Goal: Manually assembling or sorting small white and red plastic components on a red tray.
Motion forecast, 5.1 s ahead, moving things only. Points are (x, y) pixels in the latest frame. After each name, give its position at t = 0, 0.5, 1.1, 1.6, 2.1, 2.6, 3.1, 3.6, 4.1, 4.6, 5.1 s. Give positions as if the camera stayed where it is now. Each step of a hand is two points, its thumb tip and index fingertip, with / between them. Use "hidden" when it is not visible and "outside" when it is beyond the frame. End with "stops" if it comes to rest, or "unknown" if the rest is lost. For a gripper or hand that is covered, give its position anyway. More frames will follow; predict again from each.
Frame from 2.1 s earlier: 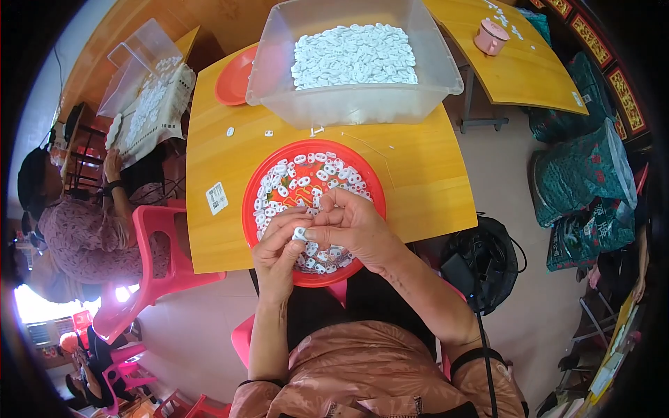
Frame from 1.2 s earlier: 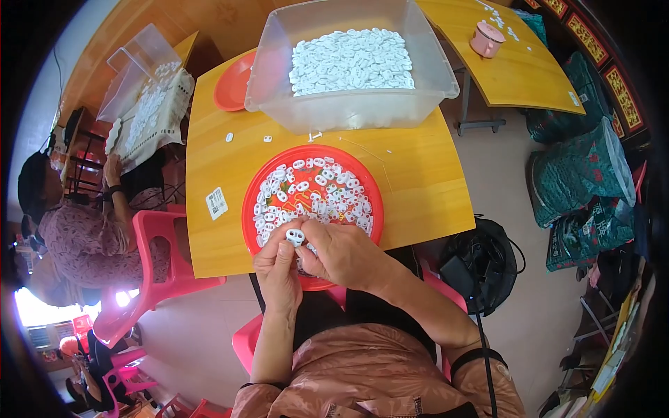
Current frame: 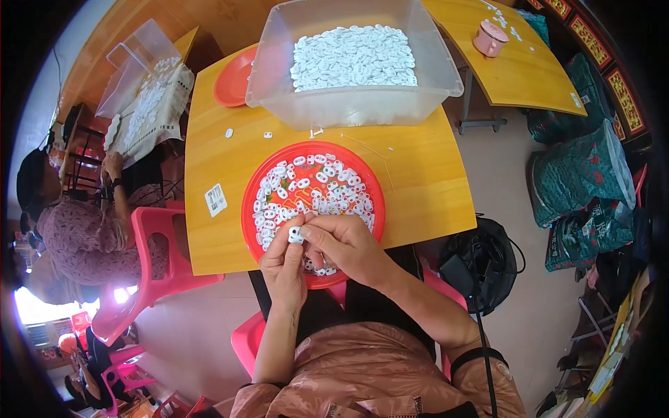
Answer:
white oval two-hole plastic cord lock: (296, 234) (295, 234) (296, 237) (298, 246) (295, 241) (262, 189) hidden hidden hidden hidden hidden
left hand: (295, 248)/(298, 226) (292, 246)/(299, 228) (285, 248)/(299, 232) (288, 256)/(305, 242) (284, 251)/(300, 232) (247, 194)/(265, 185) (292, 173)/(292, 165) (297, 232)/(298, 227) (300, 228)/(301, 222) (278, 262)/(275, 245) (291, 249)/(290, 234)
right hand: (310, 239)/(305, 254) (308, 239)/(300, 250) (304, 259)/(308, 240) (302, 266)/(306, 247) (302, 259)/(302, 244) (302, 261)/(321, 258) (304, 299)/(319, 297) (304, 331)/(313, 325) (302, 323)/(312, 318) (295, 272)/(292, 258) (301, 265)/(303, 259)

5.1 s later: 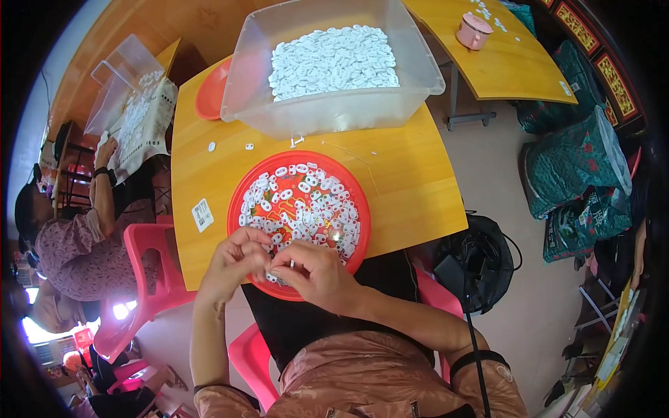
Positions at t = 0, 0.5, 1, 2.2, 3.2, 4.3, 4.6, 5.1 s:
tiny metal spring: (269, 268) hidden hidden (288, 236) (292, 234) hidden hidden hidden
small white plastic insert: hidden hidden (275, 219) (280, 234) (286, 235) (262, 255) (257, 250) (266, 249)
white oval two-hole plastic shell: hidden hidden hidden hidden hidden hidden (269, 224) (274, 241)
left hand: (271, 266)/(270, 250) (299, 216)/(299, 209) (278, 232)/(276, 221) (280, 246)/(278, 237) (287, 247)/(284, 239) (262, 268)/(259, 262) (259, 262)/(256, 256) (266, 261)/(264, 256)
right hand: (281, 282)/(283, 276) (280, 312)/(284, 304) (306, 235)/(306, 235) (297, 245)/(296, 244) (301, 244)/(302, 242) (287, 210)/(285, 206) (280, 231)/(275, 223) (285, 250)/(276, 240)

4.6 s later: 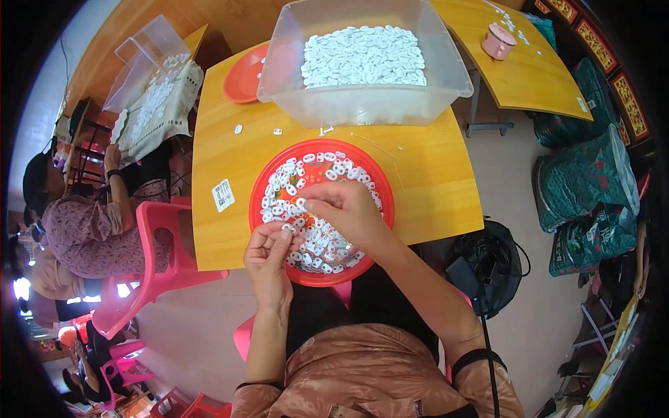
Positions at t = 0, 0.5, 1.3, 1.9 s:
small white plastic insert: (287, 229) (297, 228) (298, 240) (293, 282)
white oval two-hole plastic shell: (302, 204) (306, 221) (303, 235) (296, 274)
left hand: (288, 240)/(285, 235) (295, 240)/(293, 235) (300, 252)/(295, 247) (297, 290)/(283, 276)
right hand: (313, 211)/(307, 203) (317, 230)/(308, 220) (317, 243)/(311, 236) (311, 289)/(298, 261)

